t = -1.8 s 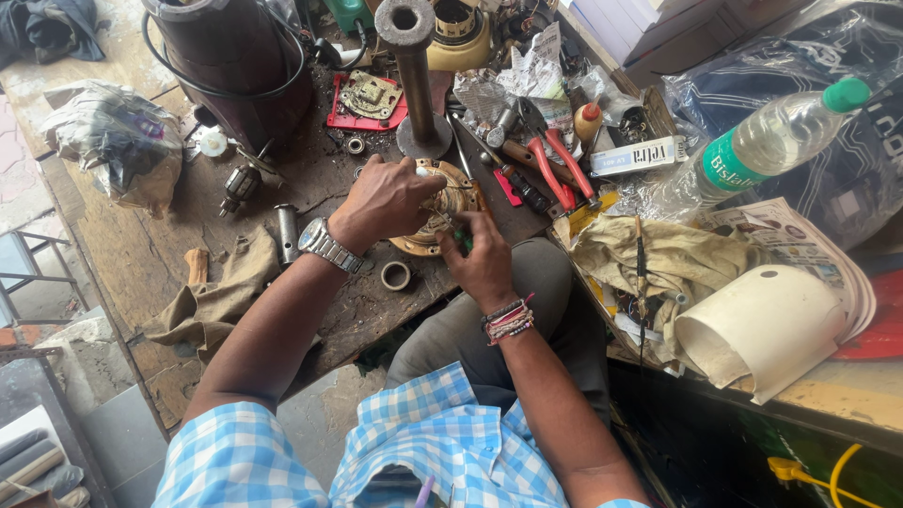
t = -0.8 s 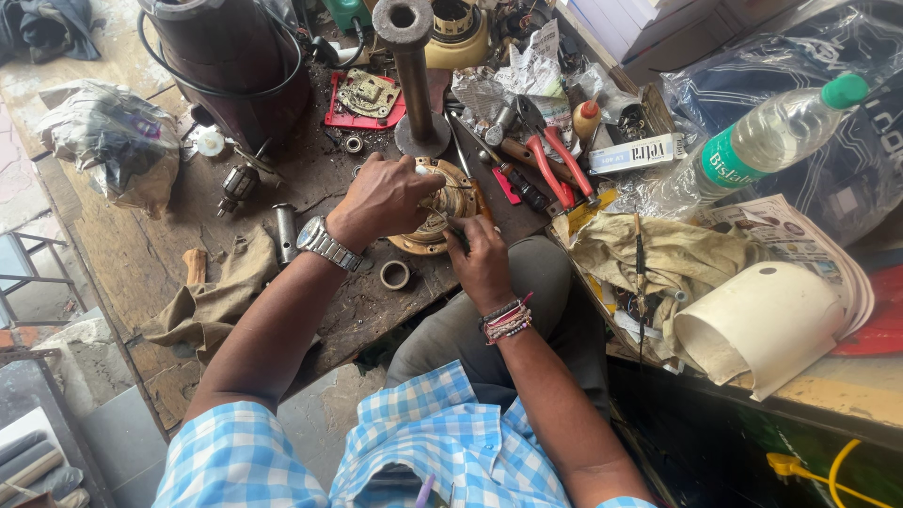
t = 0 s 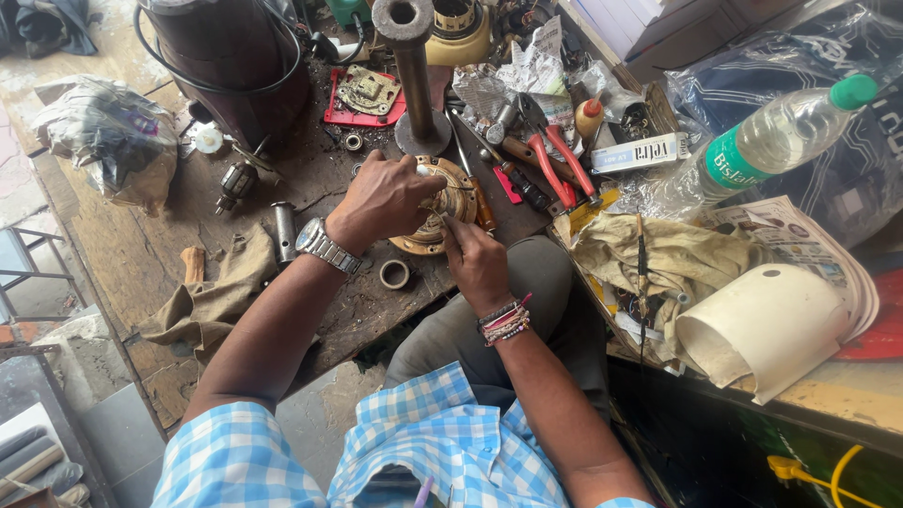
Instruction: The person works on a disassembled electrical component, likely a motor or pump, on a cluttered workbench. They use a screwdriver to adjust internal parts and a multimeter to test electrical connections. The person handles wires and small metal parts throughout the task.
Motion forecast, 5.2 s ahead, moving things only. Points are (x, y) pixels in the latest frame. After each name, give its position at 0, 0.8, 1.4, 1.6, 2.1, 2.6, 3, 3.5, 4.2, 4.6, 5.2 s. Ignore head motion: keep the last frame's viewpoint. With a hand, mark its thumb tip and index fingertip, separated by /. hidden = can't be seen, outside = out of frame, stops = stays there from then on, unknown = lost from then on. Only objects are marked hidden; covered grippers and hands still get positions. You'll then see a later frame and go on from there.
small green-handled screwdriver: (447, 222) (457, 233) (454, 233) (454, 232) (453, 224) (450, 231) (449, 231) (444, 224) (443, 223) (442, 216) (447, 192)
left hand: (424, 211)/(434, 188) (426, 213)/(436, 189) (423, 207)/(427, 190) (422, 208)/(428, 188) (423, 211)/(432, 189) (422, 209)/(431, 187) (424, 210)/(432, 186) (422, 211)/(434, 188) (421, 213)/(438, 190) (416, 207)/(449, 150) (422, 213)/(414, 145)
right hand: (441, 229)/(445, 216) (438, 228)/(451, 221) (438, 230)/(452, 216) (442, 231)/(450, 221) (446, 223)/(450, 217) (443, 230)/(447, 217) (441, 233)/(444, 217) (440, 229)/(442, 214) (448, 224)/(442, 219) (446, 223)/(443, 219) (444, 193)/(441, 192)

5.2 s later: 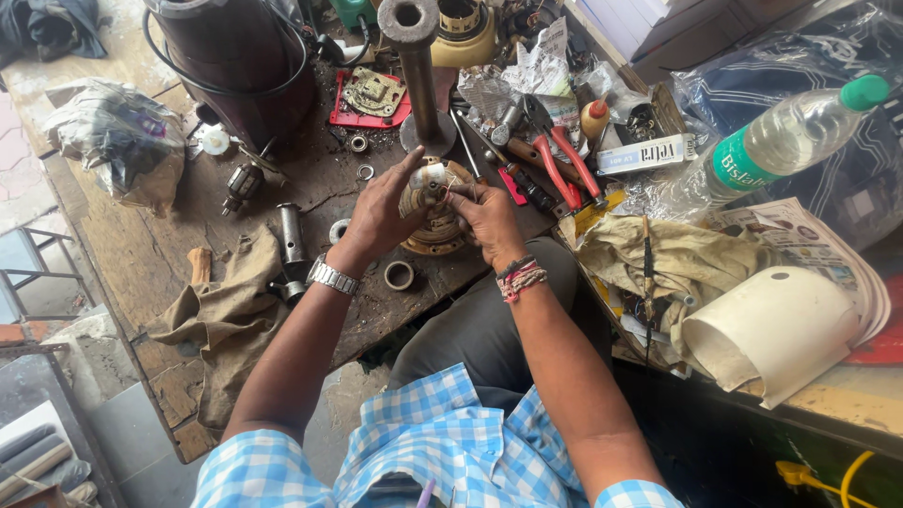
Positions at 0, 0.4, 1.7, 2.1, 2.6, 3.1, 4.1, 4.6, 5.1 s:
small green-handled screwdriver: (451, 193) (452, 199) (466, 212) (462, 213) (458, 209) (454, 211) (503, 205) (500, 206) (500, 192)
left hand: (426, 215)/(419, 146) (428, 215)/(425, 160) (421, 220)/(426, 162) (422, 218)/(424, 162) (425, 215)/(426, 161) (421, 218)/(427, 164) (430, 216)/(429, 134) (436, 208)/(436, 136) (413, 219)/(374, 153)
right hand: (449, 195)/(446, 194) (454, 200)/(450, 197) (447, 209)/(449, 198) (444, 207)/(449, 199) (442, 204)/(446, 195) (441, 207)/(440, 194) (492, 196)/(510, 173) (488, 198)/(498, 177) (495, 197)/(518, 159)

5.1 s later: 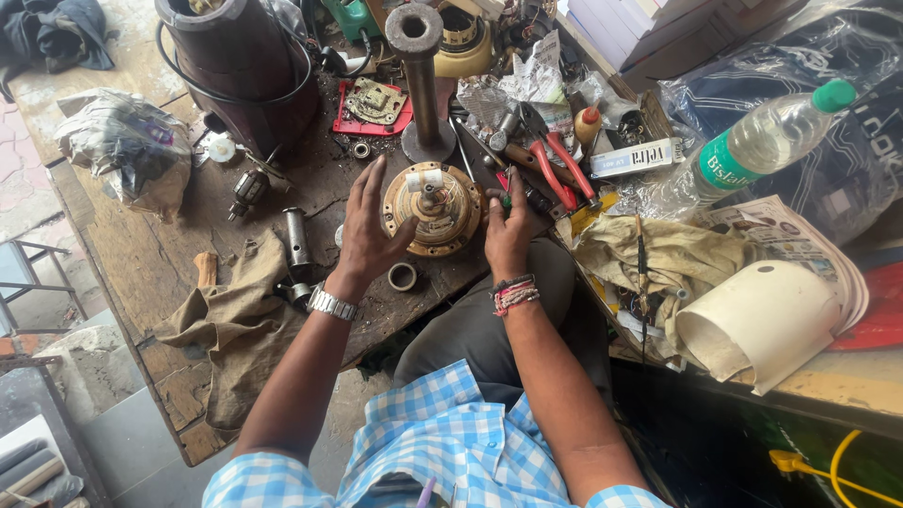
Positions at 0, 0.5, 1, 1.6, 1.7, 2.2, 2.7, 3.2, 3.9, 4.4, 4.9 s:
short brownish metal ring: (402, 277) (402, 277) (403, 276) (356, 281) stops
left hand: (415, 221)/(378, 158) (408, 241)/(392, 190) (410, 302)/(401, 297) (363, 294)/(356, 299) (376, 288)/(364, 287) (434, 221)/(431, 148) (435, 207)/(421, 142) (441, 236)/(424, 196) (475, 296)/(474, 269) (465, 306)/(464, 282) (471, 298)/(468, 267)
right hand: (494, 201)/(515, 164) (489, 215)/(492, 189) (497, 205)/(499, 187) (489, 202)/(489, 187) (489, 204)/(491, 188) (493, 201)/(513, 174) (492, 199)/(514, 170) (490, 199)/(510, 171) (621, 448)/(634, 447) (655, 488)/(654, 483) outside

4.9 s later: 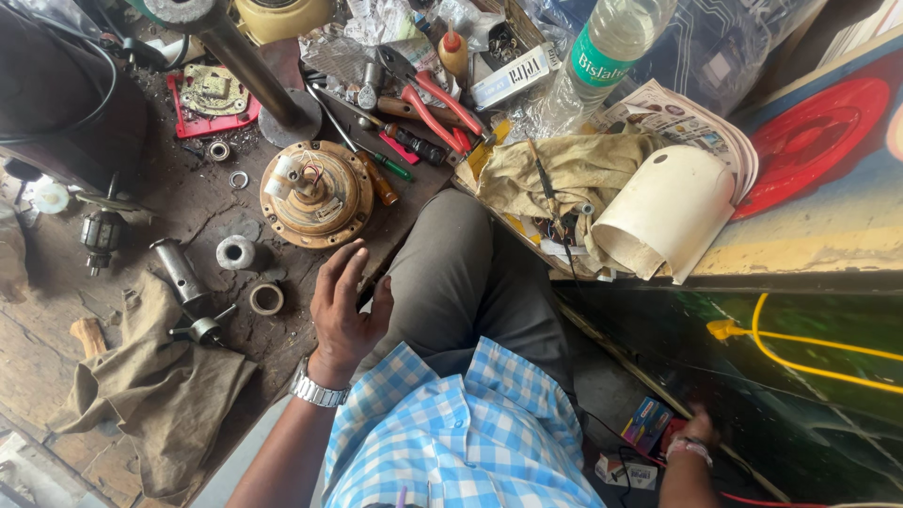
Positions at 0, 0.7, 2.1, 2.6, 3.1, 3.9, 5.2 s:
black taped test probe: (545, 181) (545, 181) (526, 262) (438, 259) (360, 256) (445, 252) (577, 246)
tan taped test probe: hidden hidden hidden (549, 277) (472, 296) (490, 244) (606, 239)
left hand: (384, 278)/(364, 250) (449, 316)/(448, 288) (551, 315)/(548, 285) (567, 433)/(573, 384) (428, 300)/(462, 277) (488, 315)/(506, 317) (506, 138)/(500, 136)
right hand: (686, 393)/(707, 387) (586, 350)/(596, 308) (764, 446)/(752, 358) (629, 301)/(542, 243) (518, 354)/(512, 320) (486, 272)/(475, 250) (586, 265)/(573, 258)

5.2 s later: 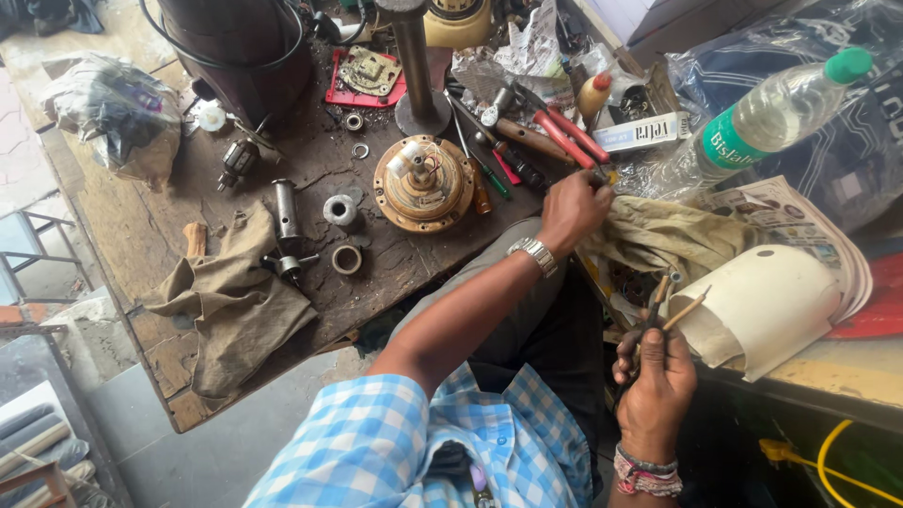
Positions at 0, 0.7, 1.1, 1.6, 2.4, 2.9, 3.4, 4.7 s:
black taped test probe: (655, 308) (648, 312) (641, 316) (625, 311) (609, 309) (606, 309) (605, 309) (524, 273)
tan taped test probe: (683, 312) (682, 320) (674, 322) (652, 318) (637, 313) (635, 312) (634, 312) (551, 264)
long screwdriver with red and green handle: (590, 175) (342, 165) (370, 149) (357, 173) (342, 245) (339, 239) (340, 241) (378, 181)
left hand: (607, 189)/(601, 185) (380, 214)/(373, 204) (394, 198)/(391, 165) (360, 222)/(361, 234) (321, 275)/(305, 291) (315, 270)/(297, 291) (317, 271)/(302, 289) (459, 268)/(464, 251)
right hand: (655, 330)/(642, 319) (649, 337)/(635, 319) (642, 340)/(624, 322) (625, 335)/(608, 318) (611, 332)/(599, 313) (609, 332)/(597, 314) (609, 331)/(597, 312) (538, 307)/(550, 298)

